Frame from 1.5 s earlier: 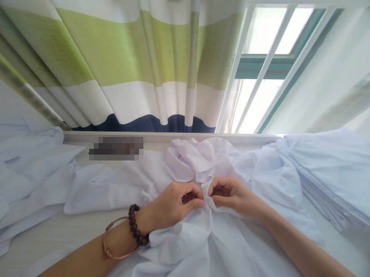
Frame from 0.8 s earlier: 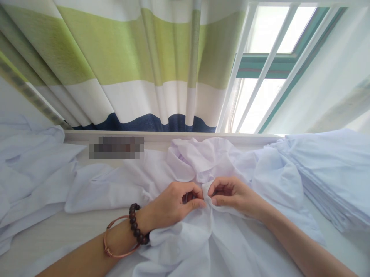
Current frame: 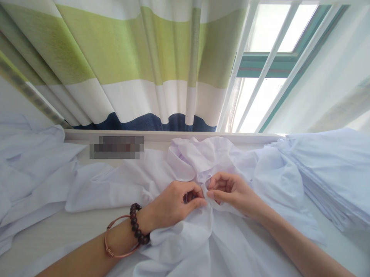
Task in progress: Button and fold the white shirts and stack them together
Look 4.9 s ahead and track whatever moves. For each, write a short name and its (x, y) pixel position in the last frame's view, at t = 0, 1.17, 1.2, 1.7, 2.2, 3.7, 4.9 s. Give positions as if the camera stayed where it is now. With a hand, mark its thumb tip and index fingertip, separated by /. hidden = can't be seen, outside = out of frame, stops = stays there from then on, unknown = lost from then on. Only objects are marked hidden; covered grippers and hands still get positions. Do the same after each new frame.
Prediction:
right hand: (207, 193)/(212, 190) (209, 193)/(214, 191) (210, 192)/(214, 191) (212, 199)/(212, 191) (210, 200)/(212, 194) (211, 207)/(209, 194) (208, 199)/(209, 194)

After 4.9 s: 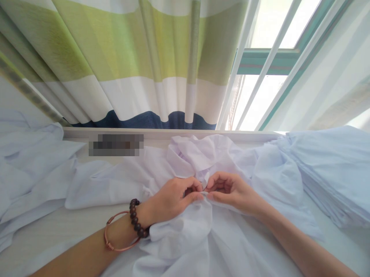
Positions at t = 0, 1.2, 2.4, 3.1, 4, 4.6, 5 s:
white button-up shirt: (206, 206) (202, 204) (200, 205) (199, 206) stops
left hand: (201, 195)/(200, 197) (199, 187)/(201, 187) (196, 188)/(199, 189) (197, 191)/(196, 190) (196, 187)/(198, 187) (194, 187)/(198, 189) (194, 188)/(197, 192)
right hand: (208, 196)/(209, 191) (206, 189)/(205, 193) (207, 192)/(205, 196) (204, 198)/(205, 206) (206, 195)/(205, 202) (205, 197)/(204, 203) (204, 199)/(206, 206)

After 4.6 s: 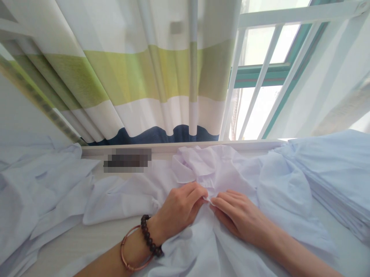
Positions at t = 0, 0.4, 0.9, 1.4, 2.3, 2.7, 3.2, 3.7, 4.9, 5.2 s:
white button-up shirt: (207, 215) (207, 217) (202, 214) (198, 213) (202, 212) (217, 207) (224, 213) (235, 222) (226, 216) (227, 215)
left hand: (203, 198)/(207, 200) (203, 200)/(206, 203) (187, 201)/(184, 198) (131, 179)/(129, 169) (177, 196)/(176, 193) (214, 198)/(211, 178) (207, 190)/(201, 194) (230, 208)/(220, 209) (218, 209)/(213, 207) (221, 210)/(210, 218)
right hand: (215, 208)/(214, 214) (214, 210)/(216, 218) (213, 211)/(209, 214) (212, 212)/(207, 213) (213, 199)/(212, 204) (221, 169)/(220, 175) (251, 186)/(255, 190) (243, 179)/(249, 193) (236, 202)/(238, 204) (243, 195)/(243, 196)

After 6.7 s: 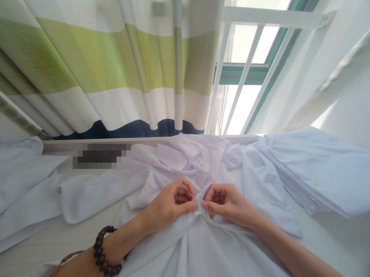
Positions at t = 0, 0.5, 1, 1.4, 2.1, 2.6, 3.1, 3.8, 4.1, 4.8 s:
left hand: (200, 206)/(193, 197) (198, 205)/(196, 205) (199, 209)/(197, 206) (199, 210)/(197, 209) (201, 206)/(198, 208) (198, 205)/(199, 209) (198, 206)/(199, 210) (196, 205)/(200, 210) (195, 206)/(199, 210) (196, 207)/(205, 210)
right hand: (200, 211)/(209, 208) (201, 212)/(206, 207) (202, 209)/(205, 205) (200, 209)/(204, 205) (202, 204)/(206, 201) (206, 201)/(207, 198) (205, 204)/(205, 200) (203, 209)/(202, 203) (202, 207)/(203, 204) (201, 208)/(211, 218)

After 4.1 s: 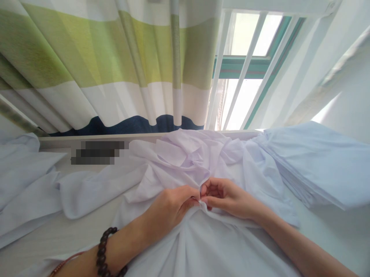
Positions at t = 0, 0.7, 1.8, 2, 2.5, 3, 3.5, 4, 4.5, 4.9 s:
white button-up shirt: (201, 205) (200, 206) (197, 203) (194, 199) (203, 174) (205, 167) (204, 170) (206, 172) (207, 172) (206, 168)
left hand: (194, 201)/(199, 204) (195, 202)/(204, 204) (174, 159)/(176, 144) (176, 158)/(177, 150) (172, 106)/(173, 105) (188, 159)/(189, 144) (177, 169)/(175, 167) (198, 195)/(193, 206) (209, 187)/(198, 192) (203, 182)/(192, 186)
right hand: (201, 202)/(202, 199) (201, 202)/(210, 212) (222, 159)/(218, 155) (214, 156)/(216, 153) (243, 110)/(241, 111) (232, 159)/(227, 148) (239, 173)/(231, 162) (232, 212)/(227, 206) (215, 180)/(229, 199) (214, 183)/(225, 193)

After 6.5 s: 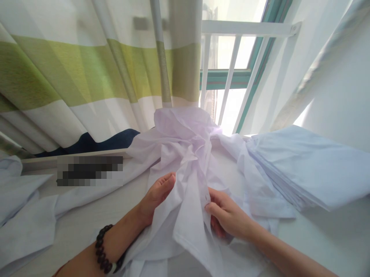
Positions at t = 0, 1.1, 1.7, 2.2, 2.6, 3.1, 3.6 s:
left hand: (181, 177)/(183, 188) (200, 210)/(193, 209) (198, 214)/(195, 210) (199, 205)/(198, 196) (197, 205)/(195, 202) (199, 210)/(202, 201) (197, 203)/(199, 199)
right hand: (207, 208)/(196, 203) (199, 213)/(200, 217) (200, 210)/(197, 209) (201, 211)/(209, 217) (201, 206)/(214, 215) (202, 202)/(211, 217) (200, 202)/(204, 207)

